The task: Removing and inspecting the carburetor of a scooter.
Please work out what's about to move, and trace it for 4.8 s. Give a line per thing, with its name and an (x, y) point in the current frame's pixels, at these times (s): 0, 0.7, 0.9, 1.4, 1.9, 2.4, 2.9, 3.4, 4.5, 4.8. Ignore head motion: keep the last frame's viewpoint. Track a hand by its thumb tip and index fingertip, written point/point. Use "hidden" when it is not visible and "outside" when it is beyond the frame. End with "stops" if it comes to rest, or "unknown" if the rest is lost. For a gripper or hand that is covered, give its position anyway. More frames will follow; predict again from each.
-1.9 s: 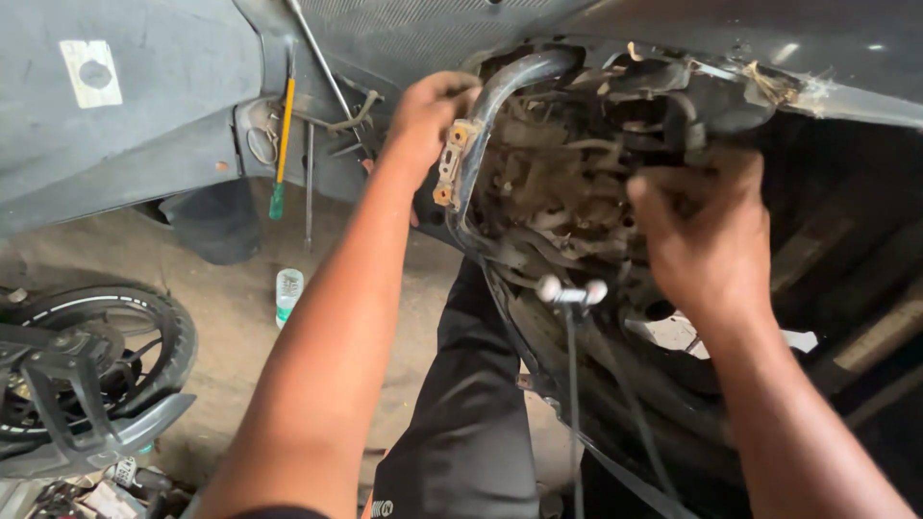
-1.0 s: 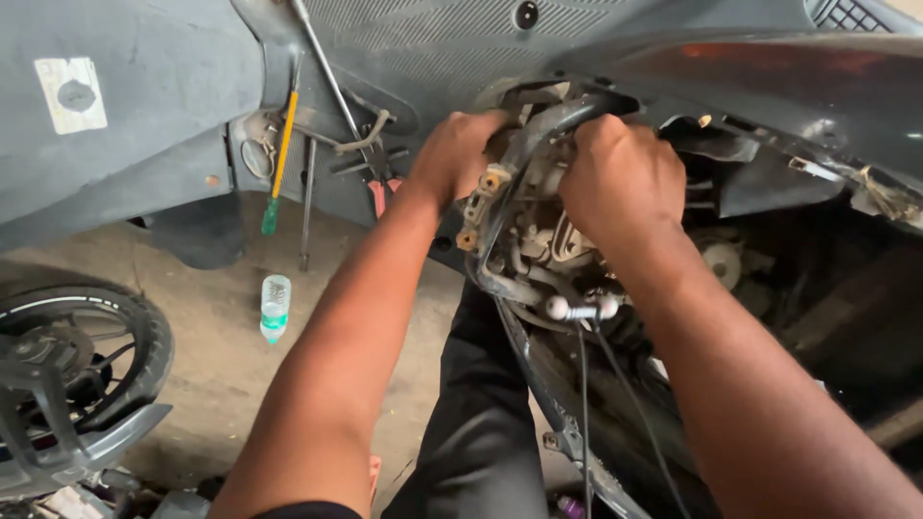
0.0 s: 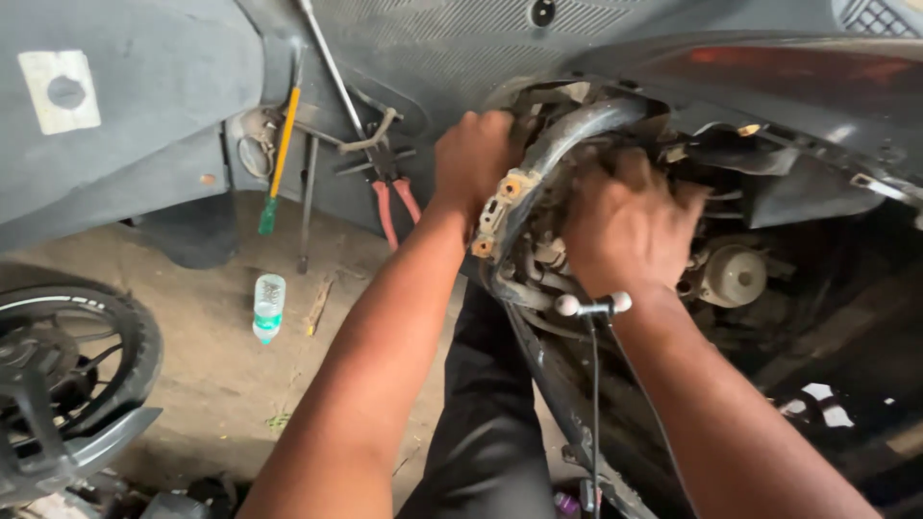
dirty metal carburetor: (717, 271) (717, 271) (717, 271) (717, 271) (721, 305) (509, 90) (523, 53) (526, 19) (488, 42) (491, 65)
thin throttle cable: hidden (346, 194) (457, 81) (538, 49) outside stops
black electrical connector with wire: hidden hidden hidden hidden hidden hidden hidden hidden (557, 140) (538, 158)
left hand: (533, 134)/(519, 124) (407, 193)/(427, 207) (410, 14)/(432, 29) (503, 43)/(509, 57) (463, 177)/(484, 172) (456, 191)/(480, 178) (521, 107)/(486, 98) (514, 61)/(497, 58) (385, 26)/outside (473, 24)/outside
right hand: (581, 192)/(586, 163) (563, 195)/(589, 164) (564, 213)/(587, 168) (666, 315)/(762, 228) (647, 330)/(695, 274) (546, 146)/(459, 111) (537, 11)/outside (579, 279)/(592, 235) (525, 156)/(549, 103) (519, 194)/(543, 151)

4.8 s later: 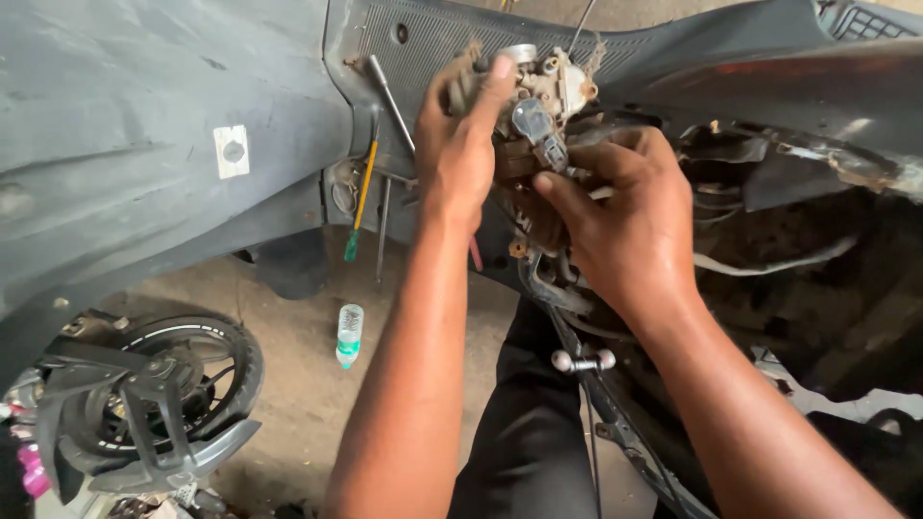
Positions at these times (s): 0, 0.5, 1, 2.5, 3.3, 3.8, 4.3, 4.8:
dirty metal carburetor: (522, 98) (520, 103) (520, 103) (532, 101) (404, 78) (617, 225) (422, 266) (446, 195)
black electrical connector with wire: (555, 156) (544, 155) (586, 185) (577, 177) (589, 232) (722, 449) hidden hidden
left hand: (507, 71)/(471, 58) (480, 65)/(481, 63) (524, 102)/(444, 58) (516, 73)/(483, 56) (350, 34)/(348, 38) (631, 243)/(566, 194) (409, 253)/(357, 254) (407, 154)/(389, 168)
right hand: (542, 182)/(559, 150) (552, 173)/(542, 179) (587, 193)/(571, 171) (591, 188)/(571, 190) (609, 258)/(596, 254) (730, 473)/(719, 447) (690, 472)/(694, 431) (621, 276)/(628, 260)

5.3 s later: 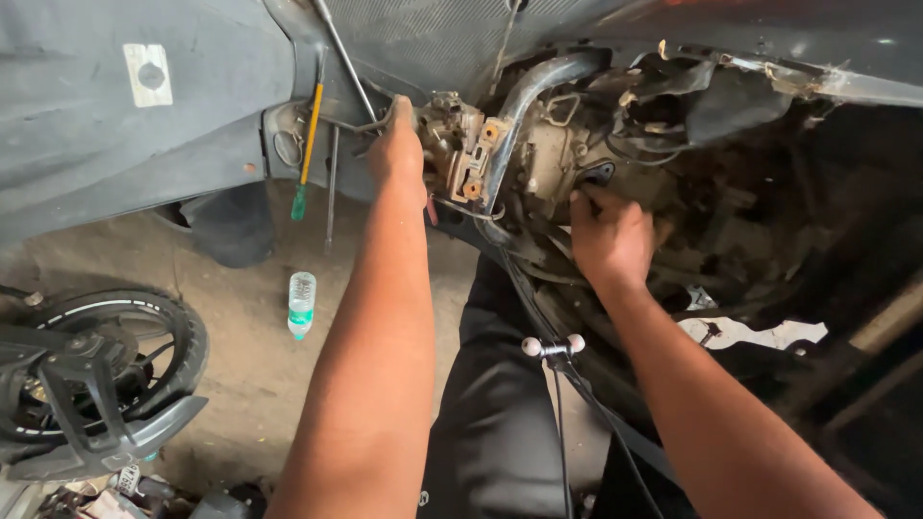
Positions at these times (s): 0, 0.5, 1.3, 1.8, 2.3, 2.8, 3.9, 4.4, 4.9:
dirty metal carburetor: (444, 137) (444, 139) (434, 143) (379, 123) (645, 260) (676, 253) (659, 249) (655, 245) (631, 261)
rubber fuel hose: (473, 213) (473, 213) (473, 213) (473, 213) (561, 286) (577, 255) hidden (577, 242) (556, 267)
left hand: (402, 96)/(411, 129) (399, 102)/(420, 123) (389, 147)/(433, 143) (358, 153)/(376, 127) (601, 297)/(604, 204) (582, 265)/(574, 241) (581, 264)/(570, 268) (584, 273)/(585, 245) (545, 282)/(554, 258)
right hand: (573, 196)/(579, 189) (579, 190)/(588, 194) (570, 195)/(578, 196) (560, 171)/(567, 160) (625, 293)/(671, 234) (656, 272)/(687, 220) (618, 275)/(653, 221) (616, 268)/(656, 214) (588, 296)/(642, 227)

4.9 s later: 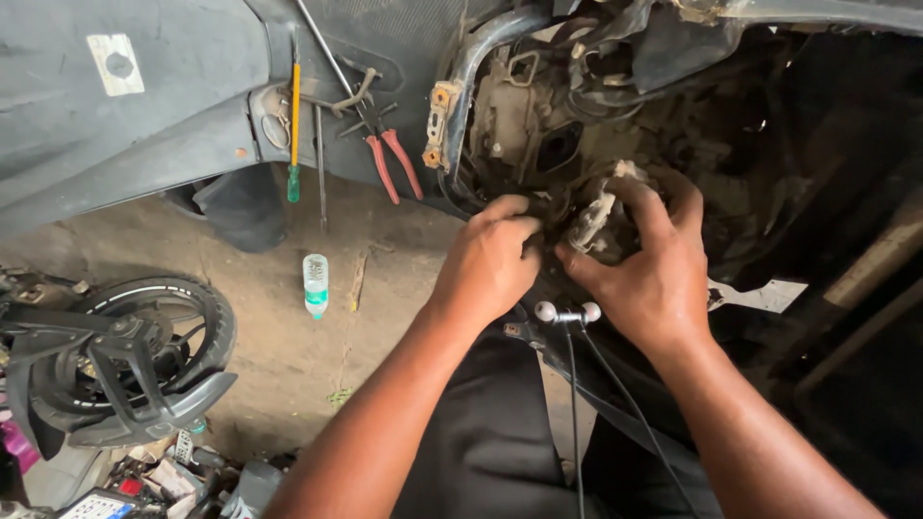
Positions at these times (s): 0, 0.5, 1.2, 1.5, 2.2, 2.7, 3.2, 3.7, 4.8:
dirty metal carburetor: (606, 216) (607, 221) (604, 215) (610, 210) (619, 217) (631, 209) (638, 212) (635, 206) (638, 213)
rubber fuel hose: (539, 231) (543, 236) (552, 240) (548, 237) (551, 243) (561, 233) (561, 239) hidden hidden
left hand: (526, 244)/(535, 221) (532, 243)/(537, 211) (538, 239)/(538, 228) (537, 247)/(544, 226) (552, 251)/(548, 219) (557, 252)/(555, 210) (552, 247)/(553, 227) (564, 252)/(538, 221) (555, 275)/(539, 228)
right hand: (567, 255)/(615, 182) (573, 254)/(625, 182) (575, 253)/(626, 182) (579, 246)/(631, 179) (583, 246)/(628, 193) (592, 237)/(633, 188) (599, 236)/(641, 187) (598, 233)/(640, 184) (600, 242)/(637, 199)

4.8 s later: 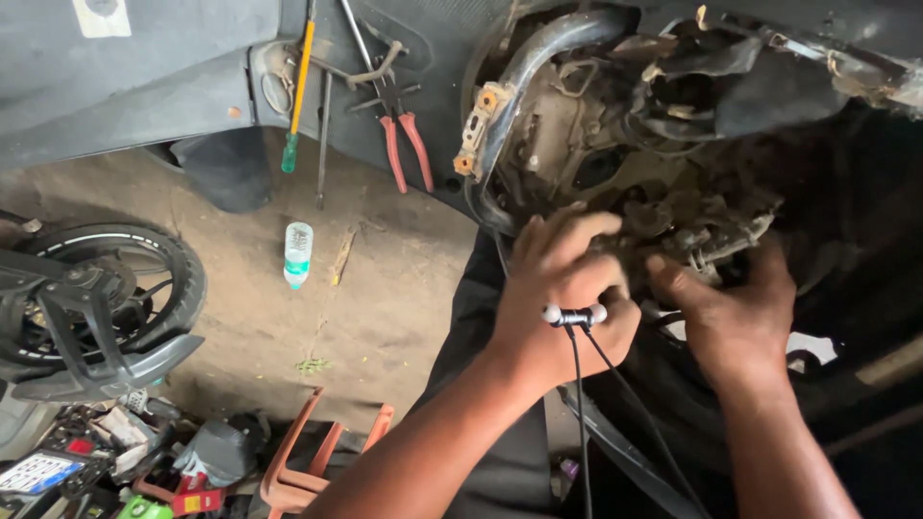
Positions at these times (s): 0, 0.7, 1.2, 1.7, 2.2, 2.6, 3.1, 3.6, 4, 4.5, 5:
dirty metal carburetor: (707, 235) (719, 232) (714, 230) (718, 228) (689, 237) (695, 241) (694, 250) (691, 247) (711, 242) (805, 256) (534, 38)
rubber fuel hose: hidden (593, 228) (634, 222) (647, 242) (664, 184) (661, 176) (667, 190) (668, 194) (648, 194) (577, 244) hidden
left hand: (611, 292)/(607, 239) (593, 240)/(594, 213) (642, 243)/(651, 208) (655, 248)/(646, 234) (690, 184)/(678, 183) (686, 188)/(672, 181) (680, 202)/(654, 195) (666, 202)/(644, 195) (662, 184)/(631, 200) (583, 294)/(584, 287) (367, 77)/(411, 44)
right hand: (658, 259)/(705, 218) (680, 255)/(729, 209) (665, 253)/(709, 208) (663, 252)/(709, 207) (636, 269)/(703, 213) (640, 272)/(701, 219) (642, 278)/(704, 226) (639, 280)/(705, 223) (662, 272)/(710, 227) (808, 295)/(835, 253) (518, 66)/(570, 3)

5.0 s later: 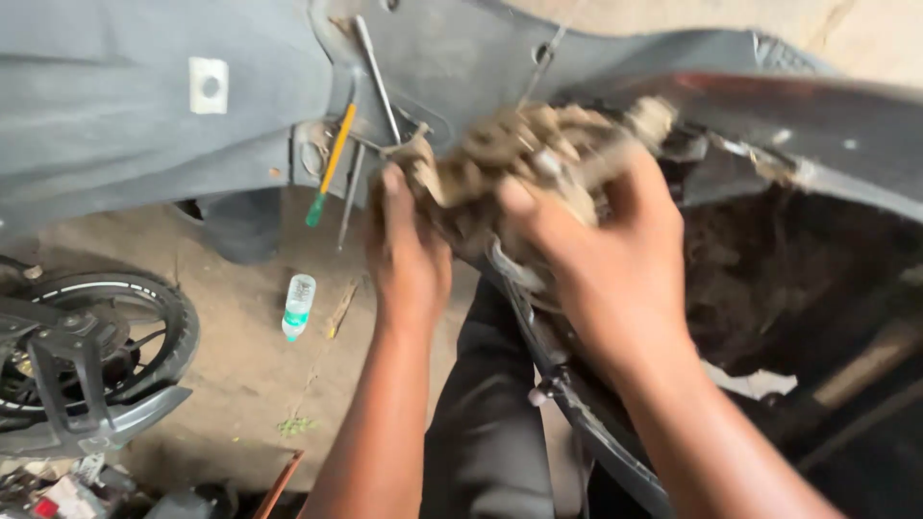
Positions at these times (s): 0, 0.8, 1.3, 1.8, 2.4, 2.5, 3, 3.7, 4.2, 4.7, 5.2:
dirty metal carburetor: (526, 166) (416, 70) (356, 26) (348, 70) (362, 69) stops
metal T-handle socket wrench: (382, 94) (389, 114) (436, 112) (460, 93) (424, 128) (440, 109) stops
wiring harness with black rubber boot: (722, 196) (722, 196) (722, 196) (722, 196) (722, 196) (722, 196) (722, 196) (722, 196) (722, 196) (763, 189) (887, 281)
left hand: (397, 180)/(429, 153) (387, 127)/(375, 120) (435, 139)/(408, 113) (452, 128)/(433, 116) (417, 176)/(408, 166) (466, 171)/(457, 155) (588, 312)/(627, 308) (549, 306)/(543, 268) (661, 229)/(606, 182) (625, 192)/(631, 186) (723, 229)/(727, 188)
right hand: (518, 192)/(551, 148) (410, 47)/(454, 35) outside (319, 84)/(364, 31) (534, 243)/(539, 229) (589, 261)/(590, 250) (697, 387)/(615, 304) (494, 500)/(504, 420) (738, 358)/(754, 335) (739, 292)/(783, 246) (809, 281)/(819, 265)

